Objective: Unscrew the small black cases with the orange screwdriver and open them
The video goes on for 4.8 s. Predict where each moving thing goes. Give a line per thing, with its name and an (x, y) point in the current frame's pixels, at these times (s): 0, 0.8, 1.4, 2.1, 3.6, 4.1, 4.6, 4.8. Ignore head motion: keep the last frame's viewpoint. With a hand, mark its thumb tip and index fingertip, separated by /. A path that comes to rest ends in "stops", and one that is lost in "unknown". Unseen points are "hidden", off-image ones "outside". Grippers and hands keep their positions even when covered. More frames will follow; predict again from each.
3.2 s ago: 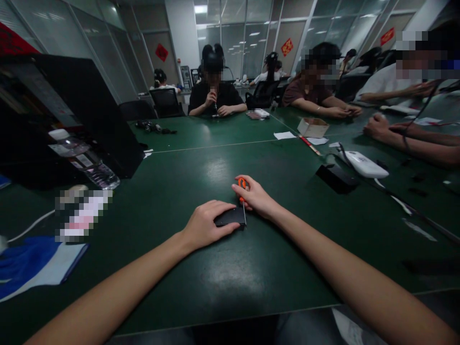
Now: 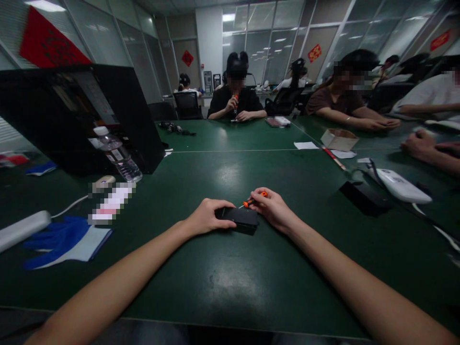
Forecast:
orange screwdriver: (251, 201) (261, 200) (256, 200) (267, 193) hidden hidden hidden hidden
flat black case lid: (239, 216) (238, 211) (238, 209) (236, 209) (235, 201) stops
left hand: (237, 226)/(237, 210) (236, 221)/(235, 207) (236, 218)/(234, 206) (236, 216)/(234, 205) (229, 198)/(232, 202) (226, 194)/(230, 198) stops
right hand: (250, 192)/(254, 194) (264, 189)/(274, 206) (260, 189)/(268, 205) (269, 187)/(276, 198) (245, 201)/(240, 201) (246, 203)/(240, 196) stops

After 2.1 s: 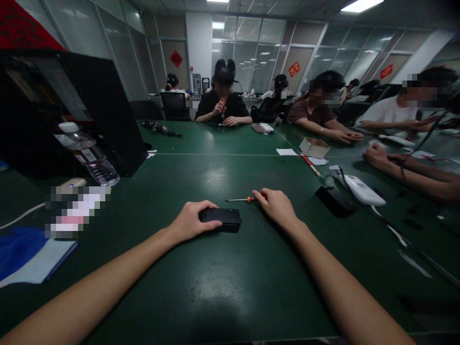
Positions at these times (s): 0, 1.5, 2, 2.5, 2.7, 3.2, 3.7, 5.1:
orange screwdriver: (251, 199) hidden hidden hidden hidden hidden hidden (237, 213)
flat black case lid: (221, 216) (220, 207) (220, 206) (220, 205) (219, 205) (220, 205) (220, 206) (220, 202)
left hand: (220, 224)/(218, 212) (213, 205)/(216, 209) (211, 201)/(214, 205) (210, 201)/(214, 205) (210, 200)/(214, 205) (212, 205)/(214, 208) (213, 205)/(215, 208) (209, 203)/(211, 205)
right hand: (253, 193)/(260, 203) (229, 208)/(225, 207) (230, 210)/(225, 203) (231, 209)/(225, 203) (232, 209)/(226, 203) (231, 209)/(226, 203) (231, 209)/(225, 203) (234, 208)/(232, 195)

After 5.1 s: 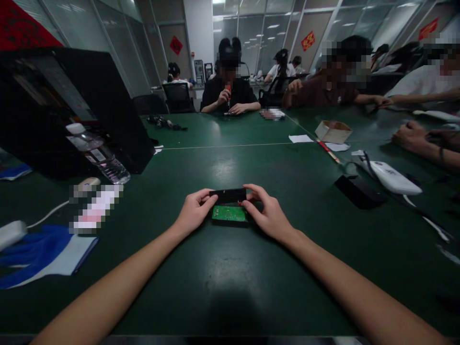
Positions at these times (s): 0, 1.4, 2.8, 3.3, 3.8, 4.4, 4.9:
flat black case lid: (229, 196) (230, 198) (229, 204) (231, 200) (231, 201) (225, 204) (224, 204)
right hand: (244, 202)/(242, 188) (249, 204)/(246, 194) (243, 207)/(235, 194) (248, 199)/(242, 187) (249, 203)/(243, 190) (242, 204)/(235, 193) (243, 206)/(236, 197)

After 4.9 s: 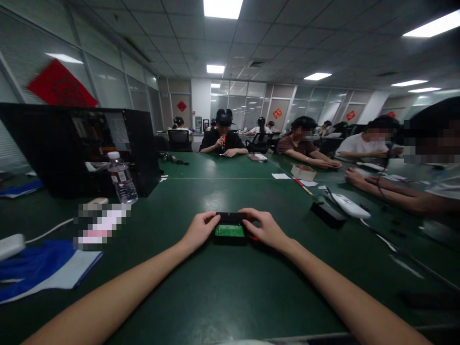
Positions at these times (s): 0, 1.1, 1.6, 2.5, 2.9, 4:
small black case with green circuit board: (230, 234) (230, 247) (358, 240) (361, 244) (363, 248) (363, 248)
flat black case lid: (231, 218) (216, 205) (232, 222) (305, 241) (377, 242) (367, 241)
left hand: (223, 217)/(224, 224) (211, 204)/(208, 209) (224, 219)/(223, 215) (252, 253)/(253, 248) (253, 256)/(254, 257) (251, 258)/(254, 259)
right hand: (245, 221)/(239, 215) (232, 257)/(221, 232) (355, 240)/(355, 229) (306, 243)/(302, 238) (370, 238)/(371, 238) (365, 212)/(365, 214)

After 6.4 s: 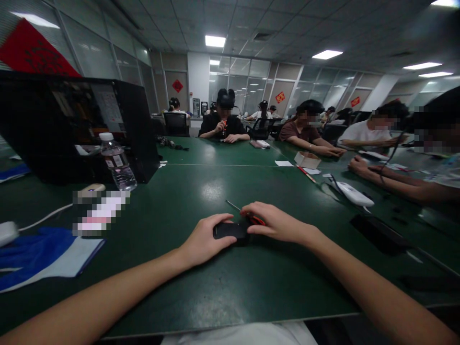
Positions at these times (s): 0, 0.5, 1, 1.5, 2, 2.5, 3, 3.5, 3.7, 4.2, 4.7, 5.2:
orange screwdriver: (249, 215) (251, 202) (265, 204) (248, 202) (242, 203) (245, 203) stops
left hand: (234, 241)/(234, 219) (235, 240)/(236, 226) (234, 241)/(235, 227) (235, 241)/(236, 226) (236, 241)/(235, 227) (222, 251)/(231, 227) (215, 247)/(227, 228) (246, 217)/(253, 209) (246, 212)/(252, 212) (242, 209)/(247, 209) (247, 209)/(248, 207) (247, 209)/(249, 204)
right hand: (245, 232)/(239, 216) (257, 203)/(253, 199) (273, 195)/(270, 194) (245, 199)/(244, 201) (242, 203)/(239, 210) (244, 202)/(238, 207) (246, 204)/(230, 200) (244, 203)/(234, 204) (241, 201)/(235, 199) (251, 197)/(243, 201) (252, 195)/(248, 196) (253, 193)/(248, 196)

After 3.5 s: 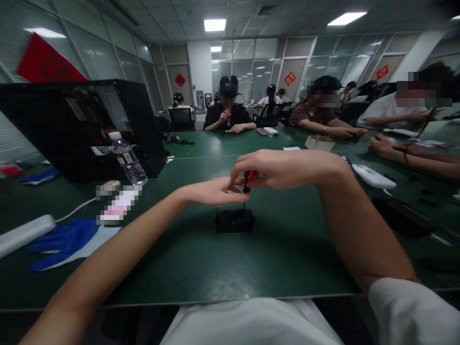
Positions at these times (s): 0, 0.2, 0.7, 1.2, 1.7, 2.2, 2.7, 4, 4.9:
left hand: (249, 201)/(257, 193) (248, 197)/(256, 196) (245, 193)/(250, 193) (249, 193)/(251, 192) (249, 193)/(252, 189) (247, 200)/(249, 199) (237, 203)/(243, 203) (245, 207)/(245, 200) (244, 207)/(243, 201)
right hand: (245, 187)/(235, 189) (242, 185)/(237, 184) (252, 181)/(245, 185) (253, 178)/(249, 180) (252, 176)/(249, 180) (252, 181)/(245, 189) (247, 185)/(242, 196) (249, 187)/(239, 192) (245, 189)/(238, 191)

